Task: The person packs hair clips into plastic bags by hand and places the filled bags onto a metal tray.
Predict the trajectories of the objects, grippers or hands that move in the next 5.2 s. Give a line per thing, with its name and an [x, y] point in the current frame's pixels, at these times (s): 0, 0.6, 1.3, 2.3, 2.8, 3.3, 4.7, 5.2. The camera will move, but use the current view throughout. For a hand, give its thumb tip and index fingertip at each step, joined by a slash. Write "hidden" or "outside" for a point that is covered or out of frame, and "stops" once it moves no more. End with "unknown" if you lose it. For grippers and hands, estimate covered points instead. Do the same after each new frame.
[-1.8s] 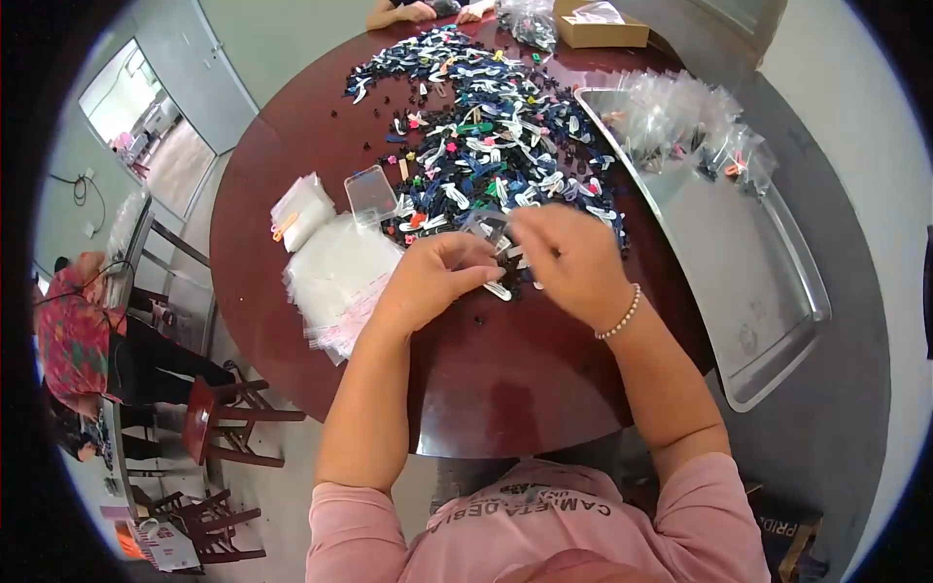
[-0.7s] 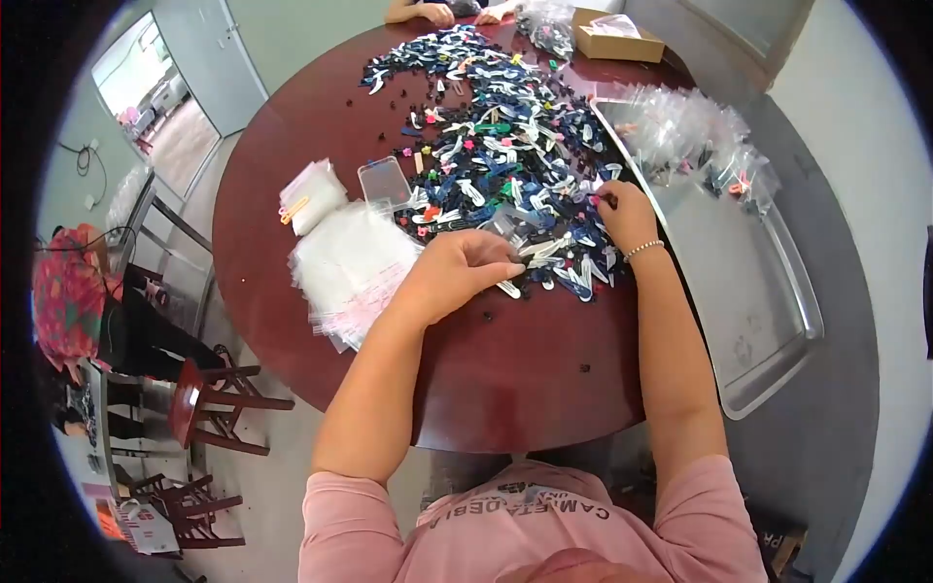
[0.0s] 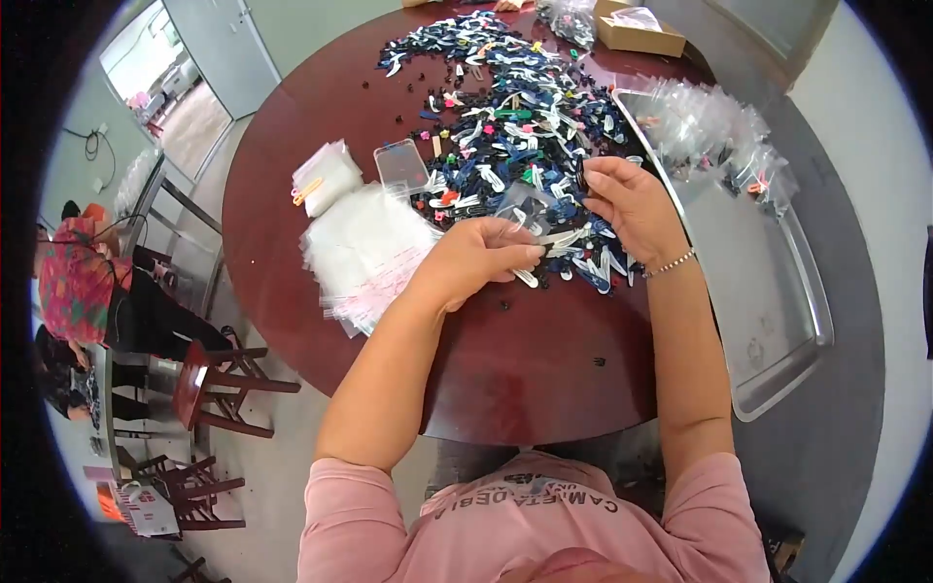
clear plastic bag of hair clips: [522, 211] [524, 213] [500, 196] [517, 207] [512, 207] [518, 209] [479, 190] [479, 185]
left hand: [537, 252]/[531, 244] [539, 264]/[541, 242] [518, 226]/[520, 221] [533, 250]/[533, 237] [530, 243]/[530, 233] [538, 248]/[535, 239] [504, 211]/[501, 206] [484, 189]/[515, 203]
right hand: [591, 175]/[584, 164] [551, 221]/[542, 192] [596, 220]/[591, 206] [592, 194]/[592, 180] [584, 218]/[585, 208] [583, 217]/[580, 200] [516, 313]/[505, 297] [553, 213]/[546, 197]

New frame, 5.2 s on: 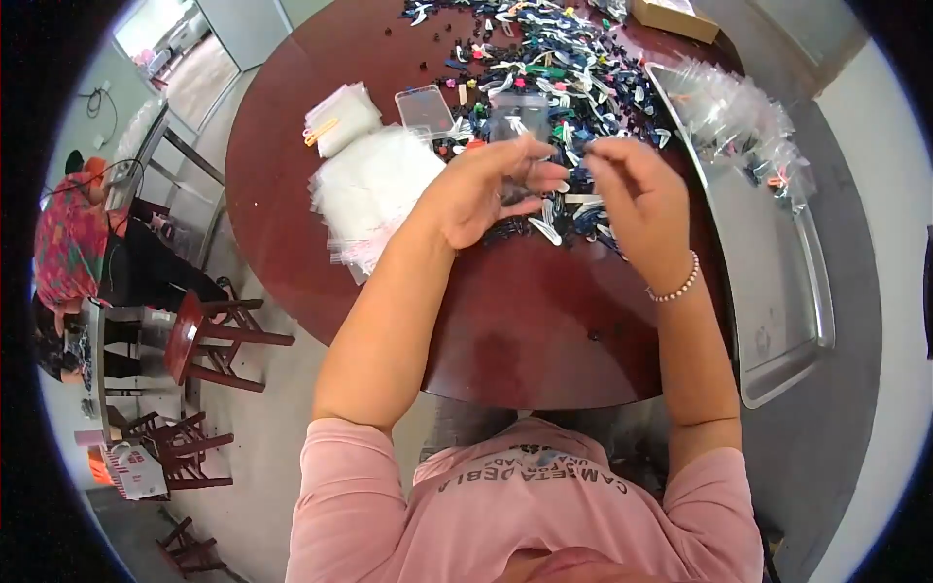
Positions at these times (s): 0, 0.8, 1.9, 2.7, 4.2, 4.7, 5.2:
clear plastic bag of hair clips: [518, 131] [604, 128] hidden hidden hidden hidden hidden
left hand: [525, 134]/[551, 155] [567, 186]/[572, 184] [604, 219]/[621, 199] unknown
right hand: [597, 167]/[591, 150] [639, 131]/[633, 132] [789, 113]/[797, 102] [568, 328]/[563, 270] [531, 233]/[517, 203] [533, 230]/[524, 205] [540, 233]/[528, 210]

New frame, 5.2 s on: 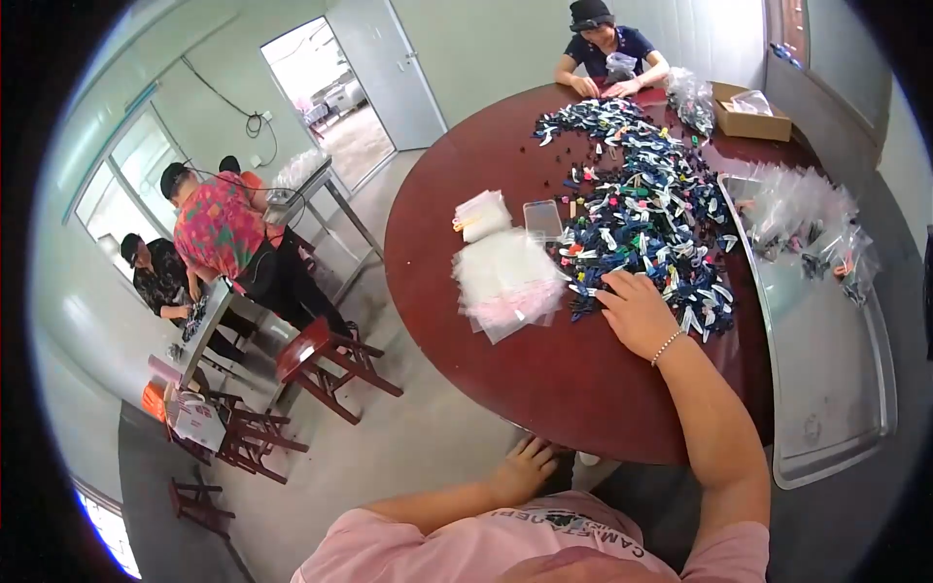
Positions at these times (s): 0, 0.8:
left hand: [544, 478]/[557, 458] [518, 471]/[481, 427]

